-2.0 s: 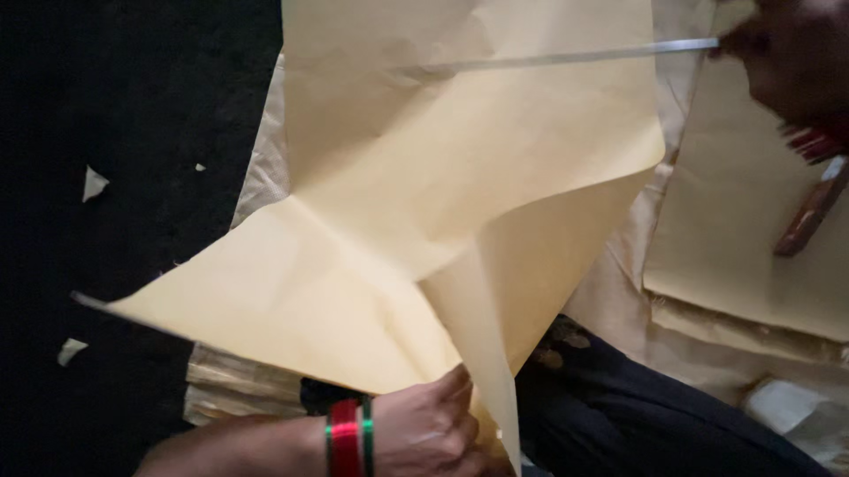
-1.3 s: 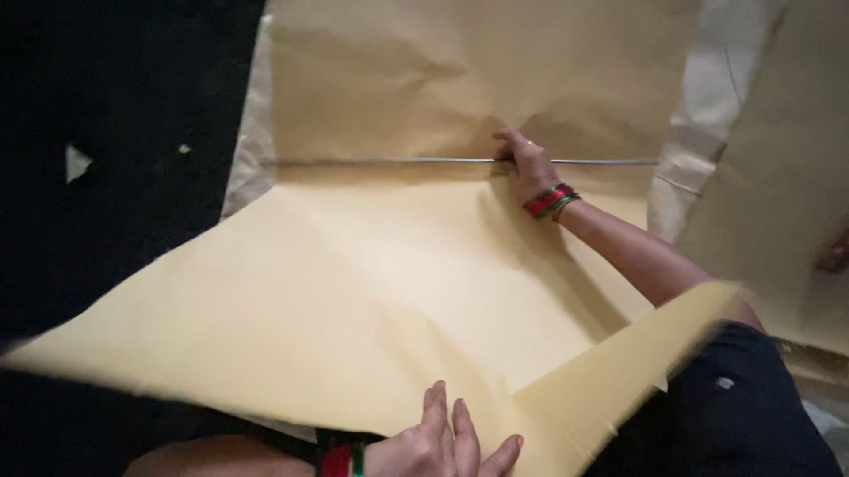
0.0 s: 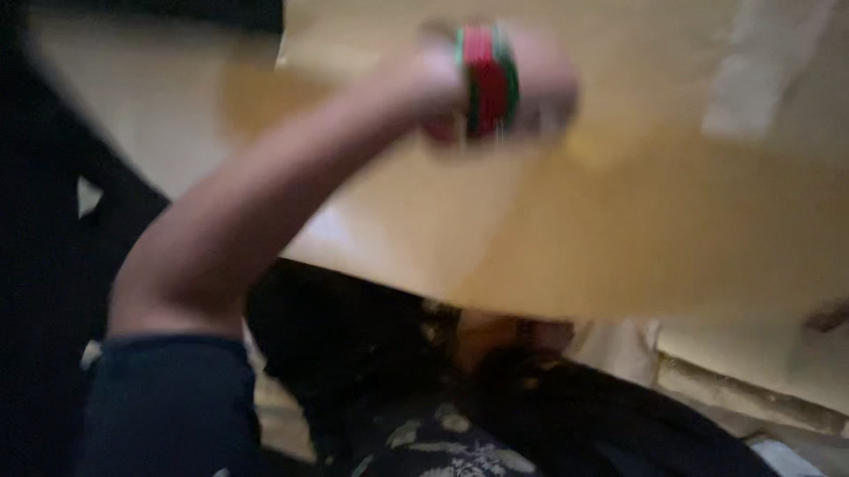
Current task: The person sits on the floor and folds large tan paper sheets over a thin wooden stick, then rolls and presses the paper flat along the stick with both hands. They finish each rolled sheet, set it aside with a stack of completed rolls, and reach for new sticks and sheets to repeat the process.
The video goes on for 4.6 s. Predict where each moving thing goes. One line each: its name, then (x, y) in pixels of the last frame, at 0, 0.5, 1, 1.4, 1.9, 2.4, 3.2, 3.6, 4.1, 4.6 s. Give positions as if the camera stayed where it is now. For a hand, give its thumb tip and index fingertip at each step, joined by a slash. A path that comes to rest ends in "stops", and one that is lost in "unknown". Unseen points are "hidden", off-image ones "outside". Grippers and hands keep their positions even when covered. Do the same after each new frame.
large tan paper sheet: (491, 199) (483, 84) (495, 86) (483, 112) (508, 123) (503, 140) (509, 161) (514, 160) (504, 162) (493, 161)
thin metal rod: hidden hidden (475, 212) (461, 196) (480, 216) (464, 216) (495, 223) (499, 222) (482, 224) (484, 225)
left hand: (514, 111)/(509, 116) outside (422, 213)/(419, 181) (453, 189)/(445, 175) (383, 190)/(370, 179) (397, 202)/(388, 189) (363, 191)/(352, 185) (464, 206)/(467, 199) (441, 213)/(436, 200) (354, 196)/(342, 192)
right hand: (741, 237)/(777, 177) (534, 274)/(552, 232) (524, 231)/(545, 197) (493, 202)/(489, 189) (589, 235)/(612, 235) (560, 235)/(568, 233) (620, 253)/(639, 245) (506, 230)/(501, 219) (532, 231)/(528, 226) (609, 252)/(625, 248)

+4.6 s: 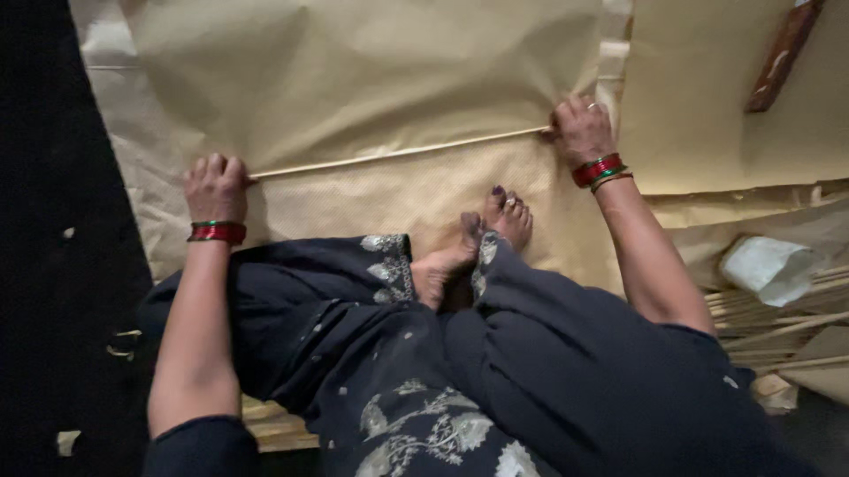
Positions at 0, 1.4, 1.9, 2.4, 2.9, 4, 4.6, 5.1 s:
large tan paper sheet: (378, 80) (370, 93) (379, 98) (388, 92) (390, 96) (386, 120) (381, 113) (394, 118)
thin metal rod: (398, 152) (374, 162) (387, 162) (393, 152) (392, 153) (391, 190) (384, 160) (405, 184)
left hand: (252, 174)/(237, 174) (321, 165)/(305, 159) (257, 172)/(247, 170) (259, 161)/(241, 148) (295, 143)/(232, 132) (392, 186)/(391, 173) (402, 158)/(390, 144) (409, 182)/(402, 168)
right hand: (532, 132)/(545, 121) (450, 141)/(450, 137) (534, 145)/(534, 144) (514, 144)/(538, 120) (480, 130)/(547, 107) (432, 153)/(470, 106) (415, 89)/(448, 53) (417, 136)/(448, 94)

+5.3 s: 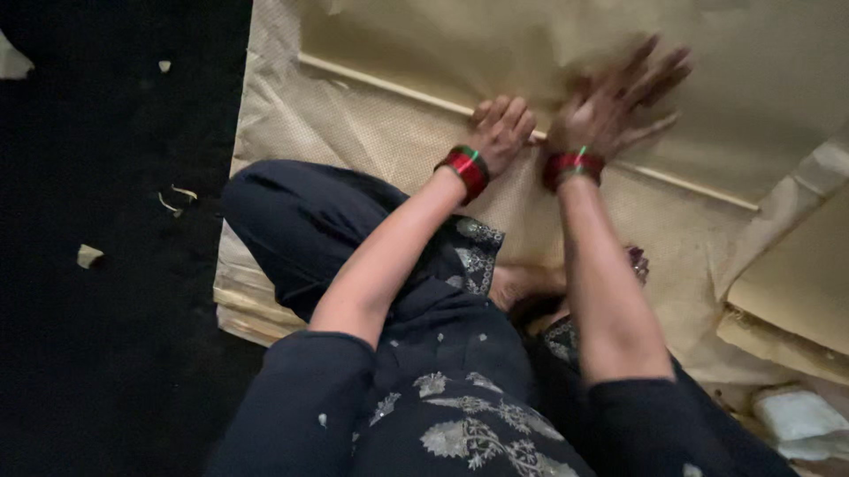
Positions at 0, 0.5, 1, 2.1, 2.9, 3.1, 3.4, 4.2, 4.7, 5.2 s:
large tan paper sheet: (544, 73) (538, 89) (557, 61) (532, 101) (526, 131) (519, 119) (511, 148) (520, 161) (507, 162) (526, 160)
thin metal rod: (531, 135) (505, 159) (535, 117) (518, 147) hidden hidden hidden hidden hidden hidden
left hand: (536, 133)/(537, 113) (517, 163)/(510, 149) (531, 114)/(542, 92) (520, 149)/(520, 134) (528, 157)/(542, 136) (541, 149)/(551, 133) (530, 184)/(535, 171) (356, 50)/(351, 52) (330, 91)/(331, 85) (396, 148)/(394, 145)
right hand: (580, 86)/(650, 54) (555, 125)/(620, 98) (604, 69)/(681, 37) (568, 94)/(632, 57) (570, 109)/(631, 82) (588, 97)/(659, 79) (571, 105)/(641, 94) (335, 54)/(326, 54) (332, 52)/(336, 49) (453, 92)/(500, 40)

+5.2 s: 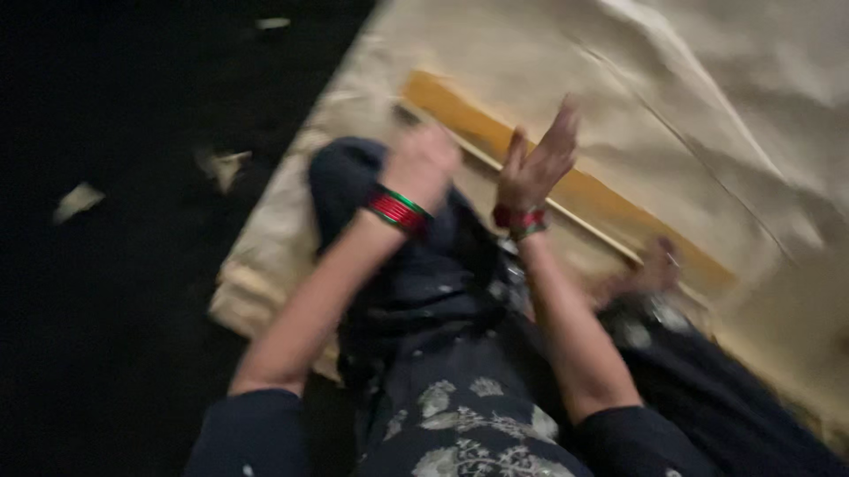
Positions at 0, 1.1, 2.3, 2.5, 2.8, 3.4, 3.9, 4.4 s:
large tan paper sheet: (564, 192) (561, 177) (660, 69) (543, 150) (523, 153) (510, 136) (529, 87) (591, 208)
left hand: (440, 162)/(437, 160) (552, 161)/(553, 125) (641, 58)/(661, 19) (512, 136)/(525, 104) (483, 144)/(473, 127) (464, 112)/(465, 98) (460, 60)/(459, 40) (513, 153)/(513, 116)
right hand: (510, 124)/(564, 91) (599, 146)/(653, 136) (691, 28)/(725, 27) (620, 156)/(672, 144) (650, 185)/(707, 179) (650, 168)/(711, 156) (686, 112)/(698, 110) (581, 147)/(638, 133)

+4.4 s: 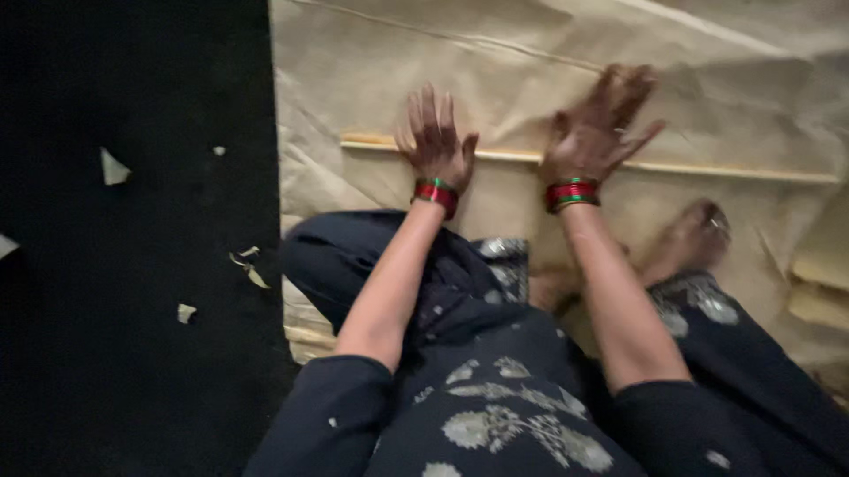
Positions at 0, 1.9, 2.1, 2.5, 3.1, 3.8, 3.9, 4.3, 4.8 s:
large tan paper sheet: (584, 162) outside (586, 103) (545, 116) (551, 98) (549, 69) (552, 96) (552, 113) (555, 109)
left hand: (489, 132)/(471, 98) outside (474, 93)/(469, 69) (456, 125)/(453, 109) (457, 88)/(462, 94) (501, 103)/(496, 101) (506, 119)/(501, 119) (519, 139)/(512, 133) (520, 136)/(514, 126)
right hand: (551, 99)/(611, 53) outside outside (645, 42)/(732, 7) (581, 110)/(580, 98) (589, 122)/(574, 115) (593, 128)/(579, 125) (563, 132)/(557, 116) (572, 90)/(556, 82)

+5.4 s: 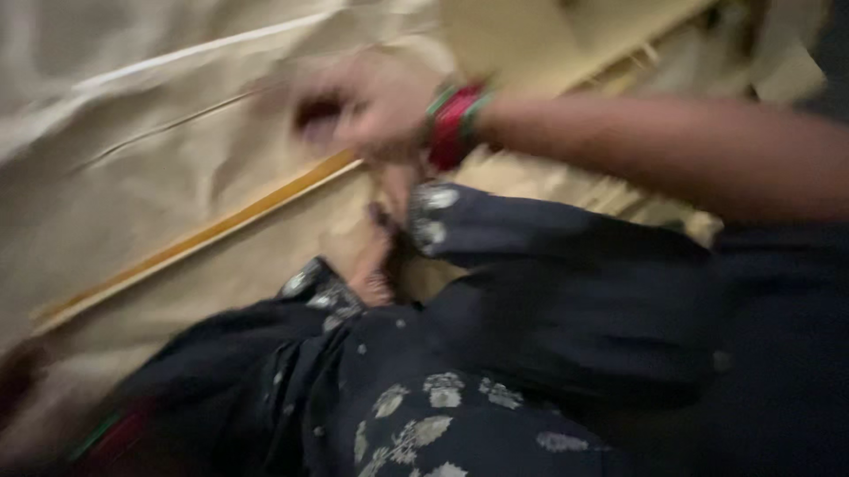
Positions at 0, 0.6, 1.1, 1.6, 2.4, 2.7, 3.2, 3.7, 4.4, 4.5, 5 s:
large tan paper sheet: (212, 232) (212, 232) (212, 232) (212, 232) (306, 154) (315, 135) (322, 114) (316, 109) stops
left hand: (208, 291)/(195, 283) (107, 348)/(76, 343) (72, 381)/(22, 383) unknown
right hand: (328, 165)/(306, 134) (375, 171)/(363, 140) (589, 155)/(613, 138) (615, 157)/(621, 141) (439, 56)/(388, 50) (153, 156)/(108, 194) (115, 202)/(97, 240) (114, 196)/(88, 233) (94, 195)/(74, 241) (106, 197)/(86, 239) (147, 185)/(130, 221)

